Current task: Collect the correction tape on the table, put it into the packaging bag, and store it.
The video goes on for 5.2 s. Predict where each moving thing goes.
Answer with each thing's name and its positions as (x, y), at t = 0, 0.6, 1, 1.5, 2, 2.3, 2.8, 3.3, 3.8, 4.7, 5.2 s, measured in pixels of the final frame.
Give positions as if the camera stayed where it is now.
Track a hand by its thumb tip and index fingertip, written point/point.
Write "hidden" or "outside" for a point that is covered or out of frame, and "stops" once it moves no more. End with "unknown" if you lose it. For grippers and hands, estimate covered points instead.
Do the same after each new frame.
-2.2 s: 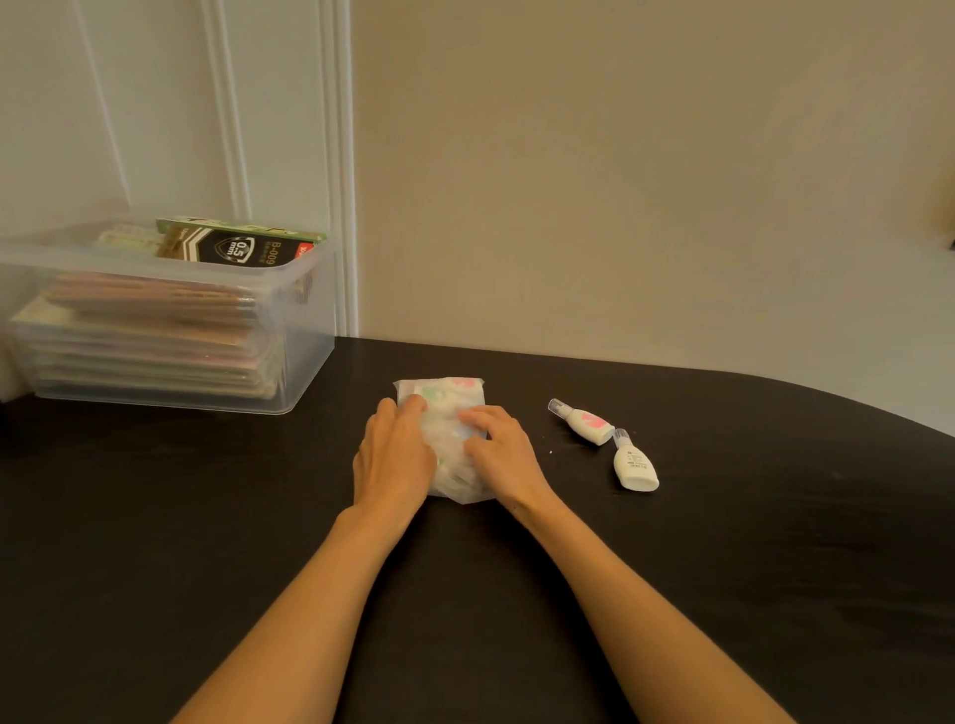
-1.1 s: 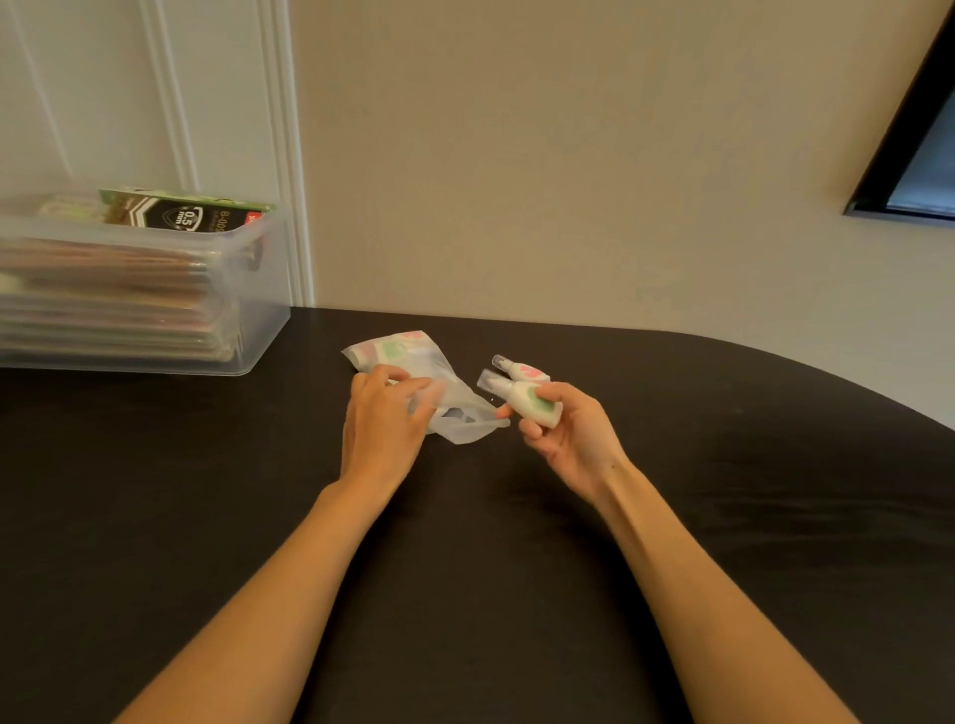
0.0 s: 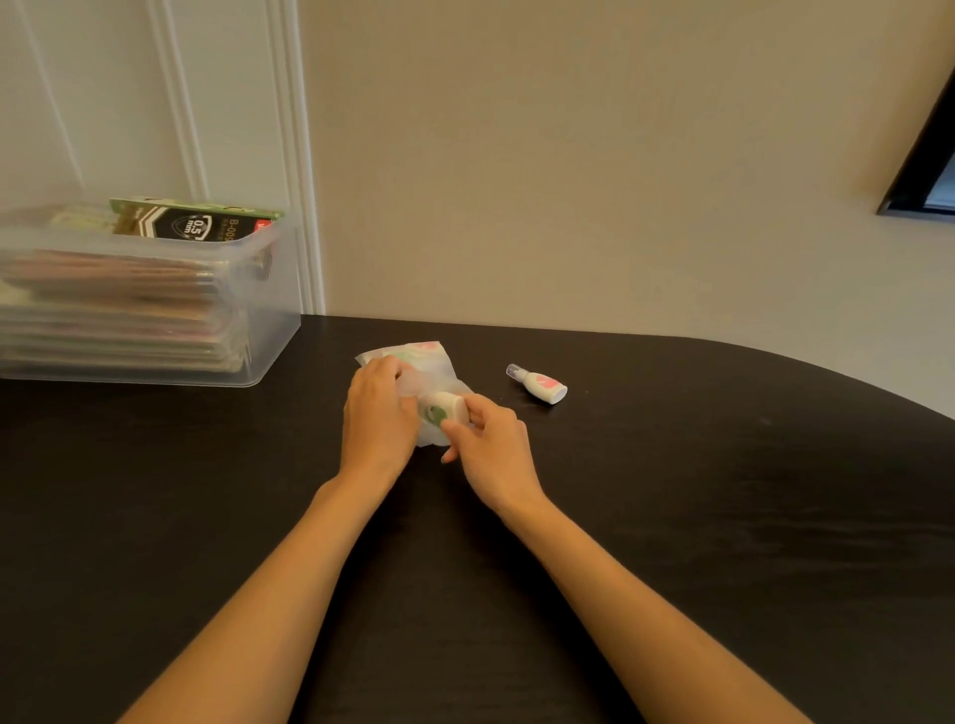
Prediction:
white correction bottle with green label: (439, 411) (424, 393) (429, 386) (433, 382) (430, 371) (426, 366) (432, 360) (433, 359) (430, 360) (421, 360) hidden
white correction bottle with pink label: (540, 385) (540, 385) (540, 385) (540, 385) (540, 385) (540, 385) (540, 385) (514, 391) (520, 408) (449, 404) (422, 388)
left hand: (402, 376)/(407, 370) (407, 364)/(406, 376) (441, 401)/(420, 405) (430, 395)/(429, 364) (413, 388)/(410, 360) (391, 380)/(400, 362) (400, 366)/(411, 357) (428, 395)/(434, 357) (426, 396)/(416, 375) (406, 382)/(408, 388) (404, 363)/(407, 370)
right hand: (446, 416)/(439, 403) (441, 379)/(442, 407) (474, 399)/(489, 353) (467, 400)/(469, 397) (456, 410)/(464, 409) (444, 411)/(462, 415) (487, 387)/(480, 392) (519, 397)/(518, 379) (513, 409)/(505, 402) (451, 413)/(439, 385) (441, 443)/(438, 406)

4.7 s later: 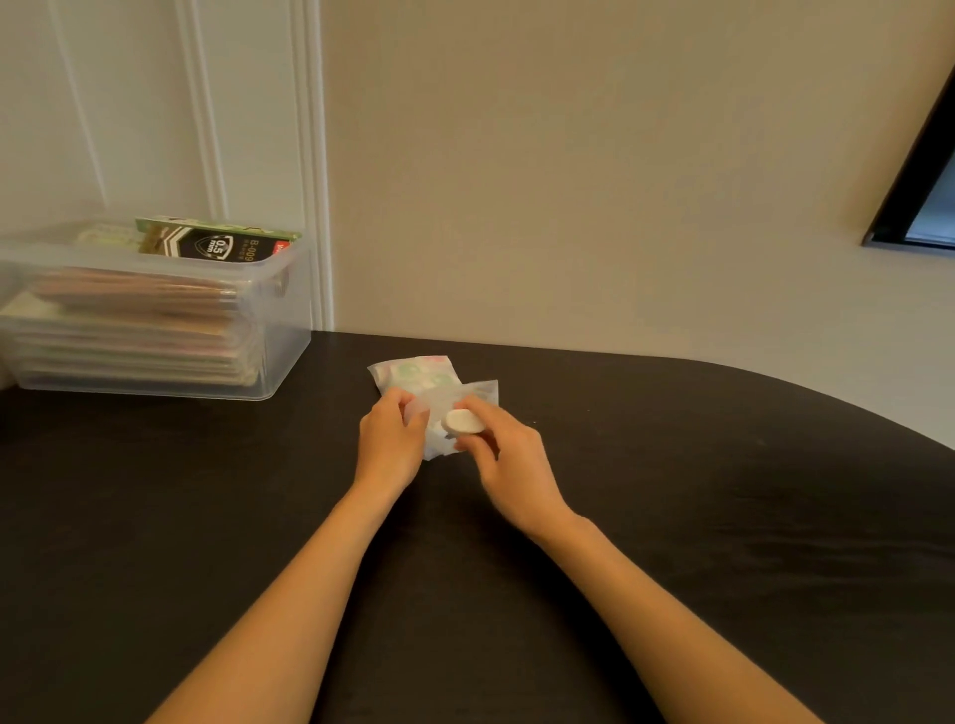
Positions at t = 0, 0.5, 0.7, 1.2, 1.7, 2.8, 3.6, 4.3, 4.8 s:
translucent plastic packaging bag: (433, 397) (430, 392) (427, 393) (433, 399) (433, 407) (434, 402) (439, 399) (445, 408) (443, 421)
white correction bottle with green label: (434, 378) hidden hidden hidden (443, 376) (449, 372) (458, 370) (462, 369) (460, 377)
white correction bottle with pink label: (461, 419) (433, 403) (418, 397) (417, 398) (416, 400) (417, 387) (420, 380) (425, 379) (426, 388)
left hand: (418, 398)/(420, 403) (418, 380)/(420, 387) (406, 380)/(412, 386) (438, 411)/(419, 392) (403, 412)/(405, 385) (390, 404)/(411, 396) (404, 408)/(407, 422) (403, 443)/(407, 403) (408, 442)/(396, 422)
right hand: (462, 428)/(451, 401) (450, 458)/(448, 422) (442, 452)/(440, 426) (484, 418)/(472, 403) (469, 451)/(484, 469) (449, 443)/(438, 407) (466, 452)/(467, 459) (491, 444)/(493, 435) (469, 481)/(497, 428)

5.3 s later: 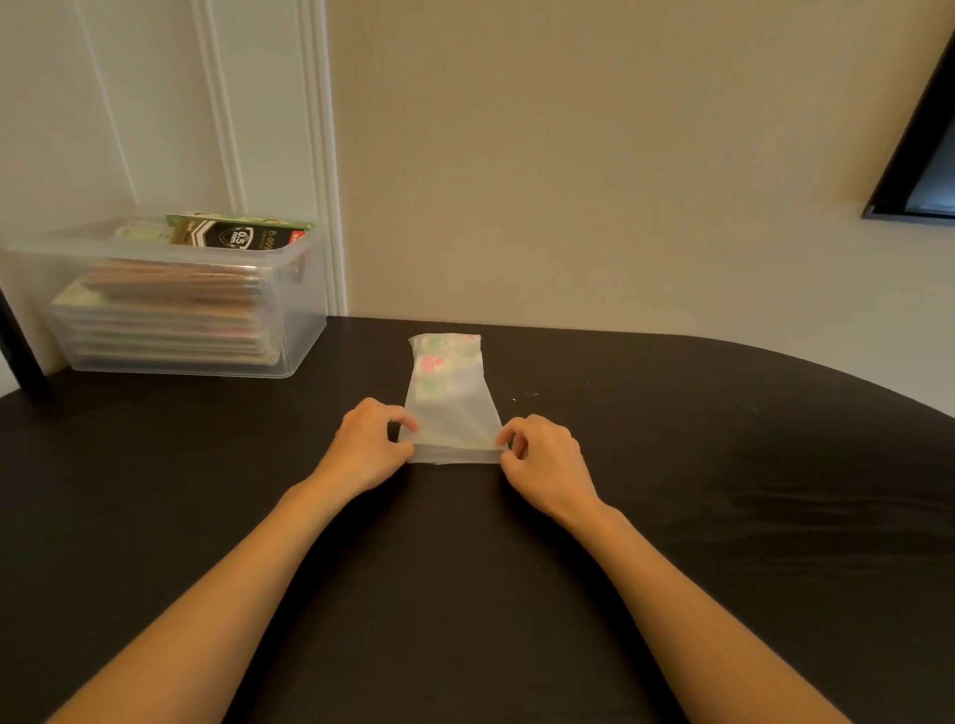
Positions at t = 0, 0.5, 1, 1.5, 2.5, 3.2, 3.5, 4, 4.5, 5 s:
translucent plastic packaging bag: (451, 399) (450, 401) (446, 395) (447, 385) (446, 374) (446, 377) (444, 374) (452, 367) (464, 380) (491, 394)
white correction bottle with pink label: (433, 364) (433, 367) (431, 367) (430, 366) (430, 363) (430, 366) (430, 366) (437, 365) (473, 386) (484, 392)
left hand: (410, 439)/(421, 423) (411, 425)/(407, 426) (407, 444)/(418, 435) (420, 418)/(411, 411) (413, 408)/(419, 387) (421, 387)/(414, 391) (424, 413)/(415, 379) (433, 394)/(437, 391) (491, 445)/(498, 438) (425, 356)/(435, 353)
right hand: (506, 443)/(494, 439) (497, 425)/(497, 432) (485, 436)/(479, 425) (483, 415)/(490, 414) (491, 396)/(484, 391) (480, 418)/(494, 381) (481, 404)/(480, 381) (493, 387)/(505, 384) (511, 394)/(513, 414) (531, 409)/(525, 393)

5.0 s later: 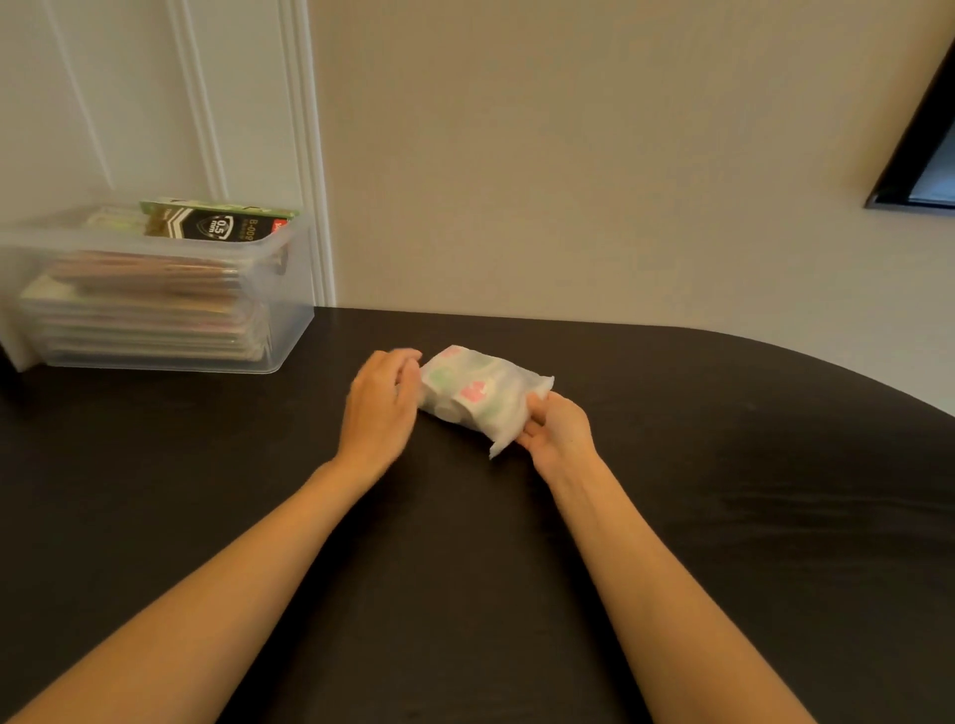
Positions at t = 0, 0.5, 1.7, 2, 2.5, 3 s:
translucent plastic packaging bag: (480, 394) (436, 381) (200, 196) (207, 217) (223, 225) (217, 215)
white correction bottle with green label: hidden (431, 346) (202, 181) (207, 204) (224, 211) (219, 202)
white correction bottle with pink label: (473, 393) (469, 376) (221, 211) (222, 233) (238, 239) (230, 231)
left hand: (410, 356)/(422, 351) (389, 323)/(399, 357) (172, 161)/(171, 174) (177, 177)/(172, 196) (170, 181)/(168, 193) (201, 182)/(205, 217)
right hand: (522, 409)/(517, 392) (497, 371)/(489, 356) (264, 197)/(248, 196) (276, 217)/(262, 208) (285, 229)/(296, 219) (230, 206)/(245, 195)

